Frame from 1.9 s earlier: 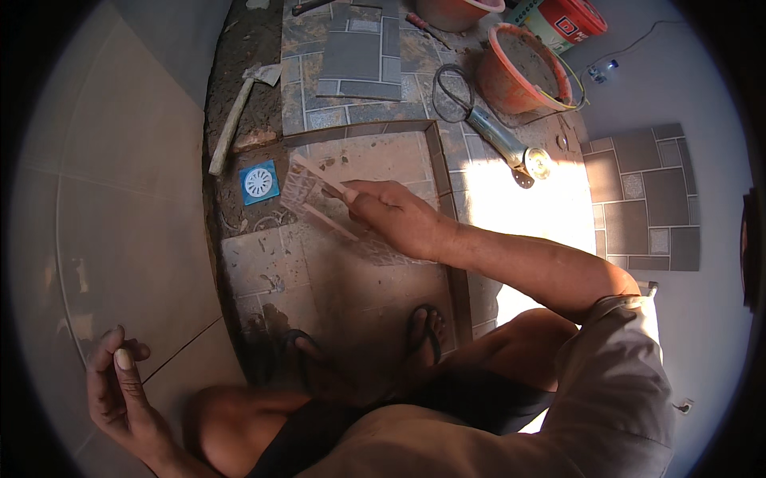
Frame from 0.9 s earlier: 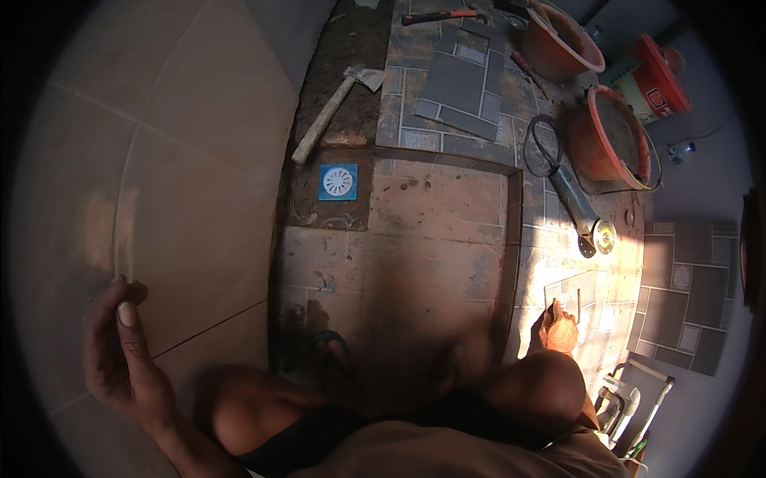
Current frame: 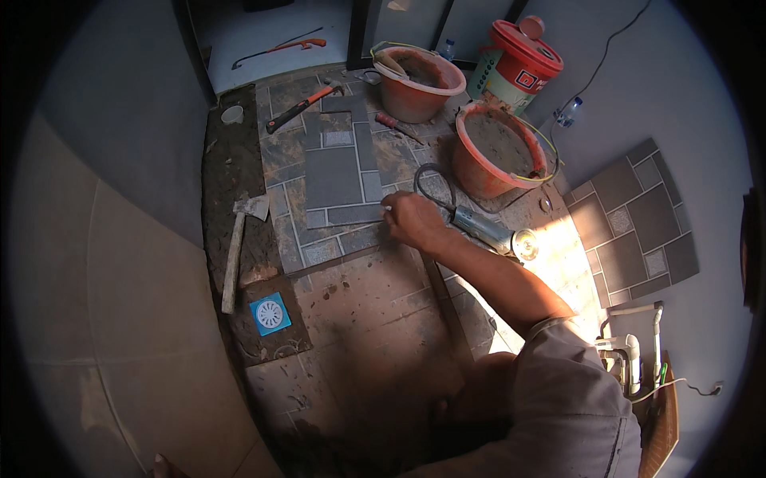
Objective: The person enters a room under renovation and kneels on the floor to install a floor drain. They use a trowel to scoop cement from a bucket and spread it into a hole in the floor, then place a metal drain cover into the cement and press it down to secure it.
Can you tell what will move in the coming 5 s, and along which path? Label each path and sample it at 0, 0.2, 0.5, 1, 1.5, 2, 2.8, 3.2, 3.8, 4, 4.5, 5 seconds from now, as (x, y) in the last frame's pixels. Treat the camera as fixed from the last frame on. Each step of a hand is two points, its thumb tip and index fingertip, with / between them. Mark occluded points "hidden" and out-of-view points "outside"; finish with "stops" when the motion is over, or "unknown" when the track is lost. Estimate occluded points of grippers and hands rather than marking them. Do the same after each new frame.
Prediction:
grey tile with square cutout: (541, 314) (547, 313) (557, 312) stops
left hand: (170, 458)/(157, 449) (218, 410)/(202, 386) (322, 315)/(321, 259) (325, 258)/(324, 221) (316, 265)/(311, 226) outside unknown
right hand: (391, 214)/(391, 207) (488, 170)/(489, 163) (482, 293)/(480, 284) (518, 411)/(536, 408) (534, 404)/(542, 401) (487, 249)/(483, 248) (506, 313)/(505, 316) (510, 306)/(509, 309) (400, 138)/(395, 132) (379, 83)/(379, 76) (511, 108)/(525, 106) (533, 179)/(527, 186)

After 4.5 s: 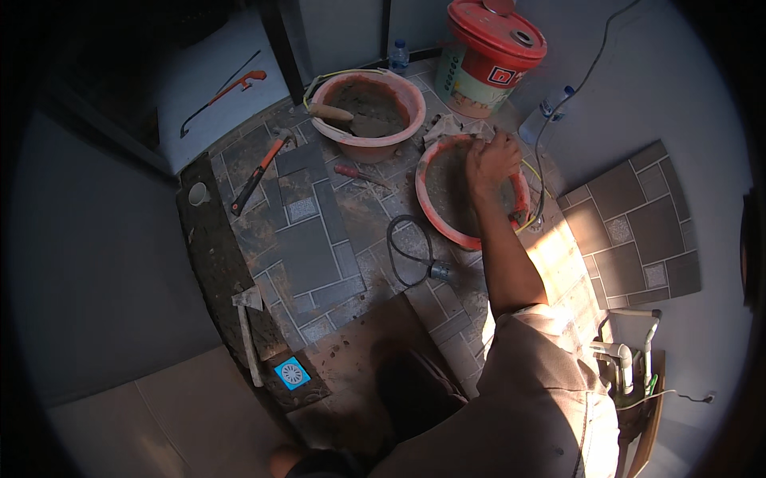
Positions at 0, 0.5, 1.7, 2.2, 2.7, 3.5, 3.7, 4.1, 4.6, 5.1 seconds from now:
wooden-handled trowel: (340, 116) (340, 116) (340, 116) (340, 116) (340, 116) (372, 80) (467, 79) (468, 302) (351, 365) (368, 362)
right hand: (482, 140)/(500, 131) (516, 208)/(511, 213) (422, 142)/(423, 132) (470, 104)/(480, 106) (362, 96)/(360, 80) (412, 50)/(428, 47) (473, 65)/(463, 62) (495, 305)/(486, 297) (356, 373)/(362, 363) (375, 377)/(382, 368)

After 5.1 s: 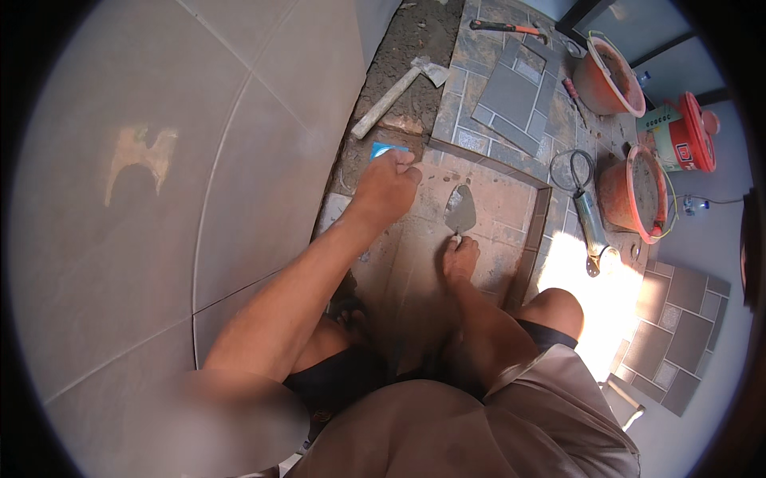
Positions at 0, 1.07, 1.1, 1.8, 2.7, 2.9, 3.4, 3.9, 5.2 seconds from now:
wooden-handled trowel: (460, 219) (459, 221) (459, 221) (457, 222) (438, 212) (429, 210) (426, 152) (422, 143) (403, 171)
square metal floor drain with blue film: (387, 152) (387, 152) (387, 152) (383, 162) (377, 307) (401, 348) (394, 366) (387, 335) (382, 309)
left hand: (415, 169)/(410, 162) (390, 140)/(371, 129) (392, 148)/(368, 134) (397, 180)/(366, 148) (354, 354)/(389, 276) (389, 404)/(422, 350) (393, 417)/(429, 367) (397, 382)/(422, 335) (388, 359)/(408, 317)
right hand: (449, 239)/(458, 238) (447, 243)/(458, 241) (447, 243)/(458, 242) (445, 247)/(457, 245) (453, 229)/(457, 228) (441, 223)/(446, 223) (446, 176)/(445, 171) (438, 175)/(441, 172) (396, 170)/(391, 178)

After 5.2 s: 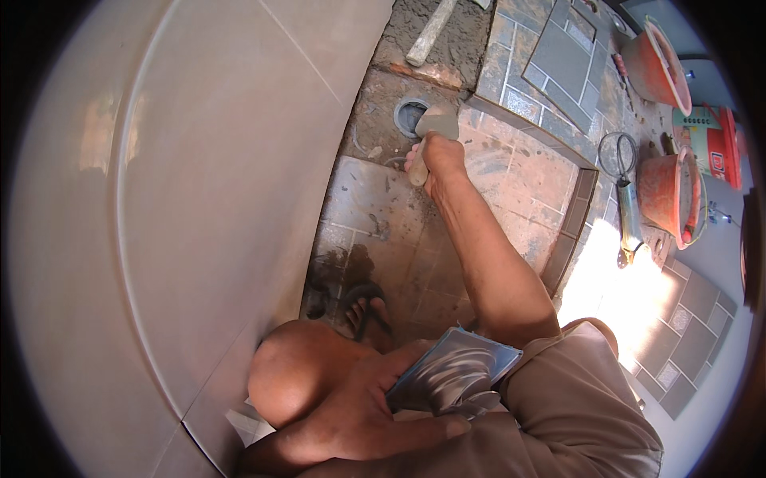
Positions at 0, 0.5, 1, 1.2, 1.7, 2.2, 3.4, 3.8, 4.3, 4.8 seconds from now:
wooden-handled trowel: (434, 131) (417, 124) (397, 123) (414, 101) (400, 117) (404, 130) (489, 172) stops
square metal floor drain with blue film: (454, 375) (451, 370) (447, 366) (449, 366) (446, 365) (451, 365) (462, 396) (464, 387) (445, 377) (455, 382)
left hand: (455, 430)/(475, 366) (453, 428)/(474, 361) (447, 423)/(468, 356) (449, 421)/(469, 355) (441, 423)/(464, 362) (453, 421)/(474, 350) (471, 430)/(489, 357) (472, 427)/(489, 357) (445, 382)/(458, 324) (458, 420)/(477, 356)
right hand: (428, 130)/(420, 139) (406, 130)/(403, 141) (391, 140)/(393, 149) (417, 138)/(425, 135) (410, 137)/(410, 137) (408, 154)/(410, 148) (415, 168)/(414, 157) (394, 183)/(388, 165) (355, 146)/(347, 134) (376, 149)/(378, 139)

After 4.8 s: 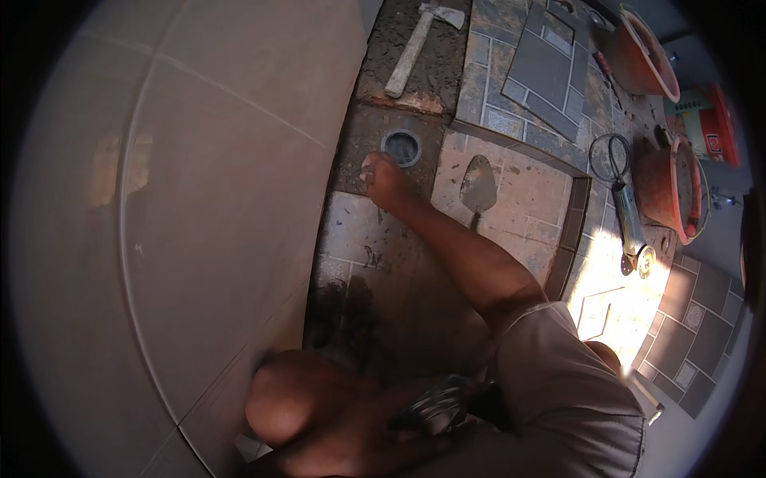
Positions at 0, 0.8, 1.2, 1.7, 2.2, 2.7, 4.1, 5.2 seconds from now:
wooden-handled trowel: (478, 194) (454, 158) (425, 171) (434, 181) (419, 187) (394, 173) (362, 184) (390, 194)
left hand: (440, 442)/(458, 379) (455, 450)/(465, 391) stops
right hand: (367, 182)/(368, 172) (449, 194)/(461, 188) (434, 213)/(443, 202) (484, 166)/(481, 167) (464, 172)/(467, 167) (416, 190)/(424, 194) (394, 188)/(408, 189) (397, 212)/(402, 220)

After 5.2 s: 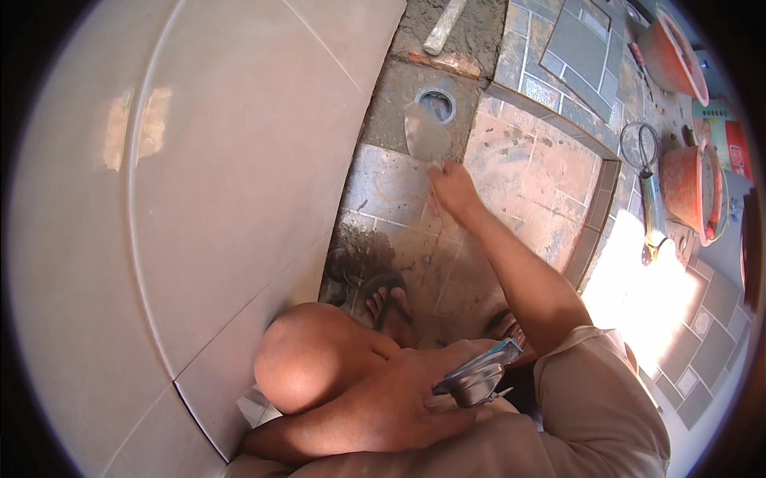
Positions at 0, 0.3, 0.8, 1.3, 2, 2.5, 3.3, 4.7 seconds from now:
wooden-handled trowel: (429, 143) (423, 112) (408, 97) (409, 119) (422, 148) (462, 159) (466, 186) hidden
square metal floor drain with blue film: (476, 373) (478, 368) (478, 368) (481, 365) (478, 362) (478, 366) (474, 342) (531, 254)
left hand: (483, 416)/(505, 341) (483, 411)/(501, 338) (483, 412)/(500, 342) (478, 409)/(500, 344) (480, 407)/(495, 338) (479, 408)/(496, 337) (506, 396)/(519, 330) (536, 276)/(529, 224)
right hand: (427, 170)/(431, 180) (419, 125)/(413, 135) (407, 108)/(402, 120) (409, 137)/(411, 149) (433, 156)/(437, 168) (477, 190)/(487, 186) (429, 123)/(429, 116) (523, 317)/(566, 235)

